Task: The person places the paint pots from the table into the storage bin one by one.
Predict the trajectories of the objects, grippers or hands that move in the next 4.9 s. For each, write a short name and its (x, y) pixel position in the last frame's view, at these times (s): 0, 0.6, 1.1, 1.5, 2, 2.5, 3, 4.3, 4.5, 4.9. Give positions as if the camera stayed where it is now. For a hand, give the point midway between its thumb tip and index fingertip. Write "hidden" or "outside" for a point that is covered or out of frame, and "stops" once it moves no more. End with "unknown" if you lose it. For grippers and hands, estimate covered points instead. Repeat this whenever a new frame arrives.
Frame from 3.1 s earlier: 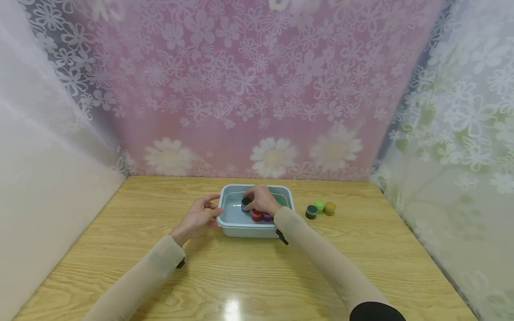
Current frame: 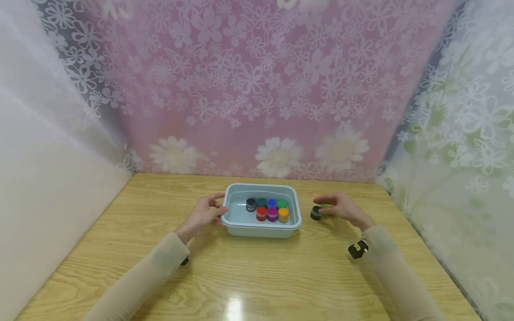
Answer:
dark green paint pot: (316, 213) (315, 216) (311, 216) (312, 209) (306, 199) (294, 198) (275, 195) (250, 208) stops
right hand: (321, 205) (318, 211) (315, 213) (314, 206) (308, 196) (296, 195) (277, 193) (253, 205) (253, 207) (253, 209)

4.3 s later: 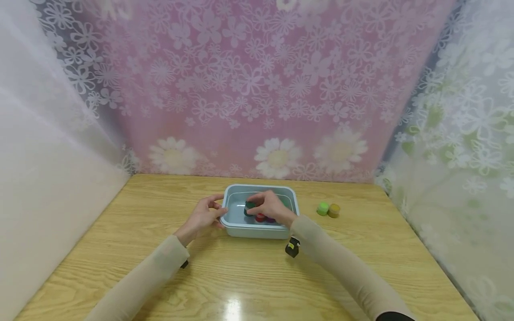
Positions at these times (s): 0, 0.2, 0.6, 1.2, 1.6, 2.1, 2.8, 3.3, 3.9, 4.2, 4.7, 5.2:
right hand: (252, 206) (253, 208) (252, 210) (252, 212) (253, 210) (262, 204) (283, 192) (298, 190) (317, 193) (327, 196) (336, 206) (338, 207)

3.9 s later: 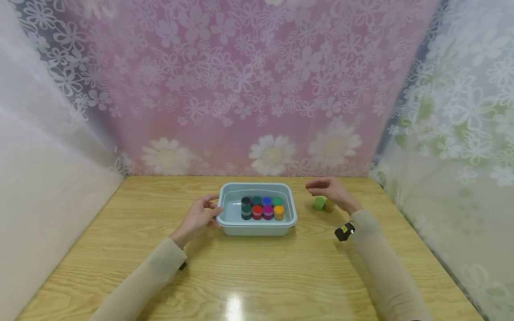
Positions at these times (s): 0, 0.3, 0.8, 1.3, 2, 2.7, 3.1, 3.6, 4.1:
ochre yellow paint pot: (329, 207) (329, 207) (331, 205) (332, 206) (325, 200) (299, 193) (287, 192) (272, 192) (254, 194)
right hand: (312, 188) (322, 191) (331, 200) (334, 202) (325, 198) (301, 191) (288, 188) (272, 189) (255, 190)

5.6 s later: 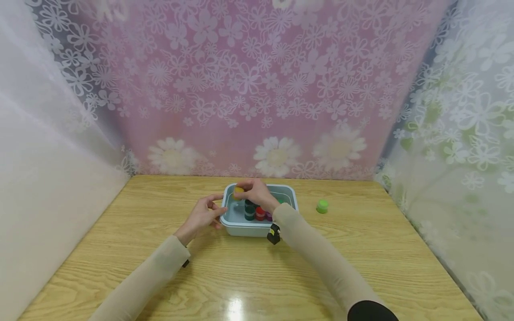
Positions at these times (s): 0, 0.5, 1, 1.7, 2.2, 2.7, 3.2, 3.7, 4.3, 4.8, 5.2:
ochre yellow paint pot: (238, 193) (238, 198) (239, 201) stops
right hand: (240, 190) (241, 195) (241, 199) (242, 200) (243, 199) (249, 196) (263, 201) (279, 198) (306, 192) (322, 195) (324, 200)

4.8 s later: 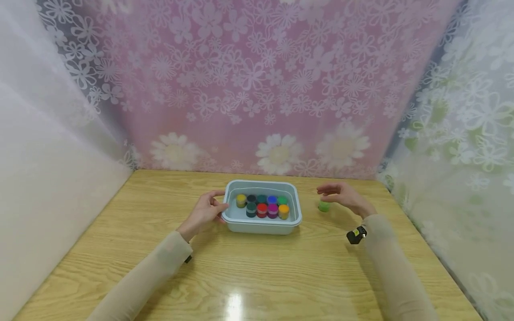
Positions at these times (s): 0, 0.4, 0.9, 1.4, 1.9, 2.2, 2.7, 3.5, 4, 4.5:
lime green paint pot: (324, 205) (324, 205) (323, 205) (321, 206) (313, 199) (309, 194) (300, 193) (277, 196) (262, 201) (250, 202)
right hand: (324, 193) (326, 198) (326, 202) (324, 201) (317, 195) (312, 191) (302, 189) (280, 193) (265, 197) (252, 198)

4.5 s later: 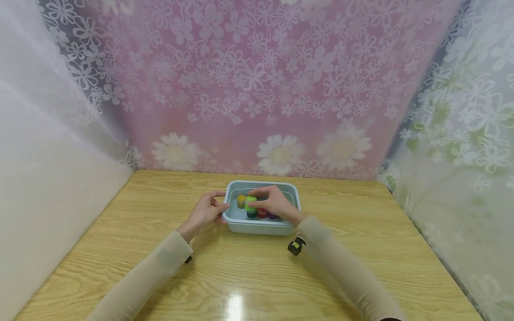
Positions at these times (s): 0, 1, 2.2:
lime green paint pot: (251, 203) (240, 208) (240, 211)
right hand: (253, 199) (242, 206) (246, 205)

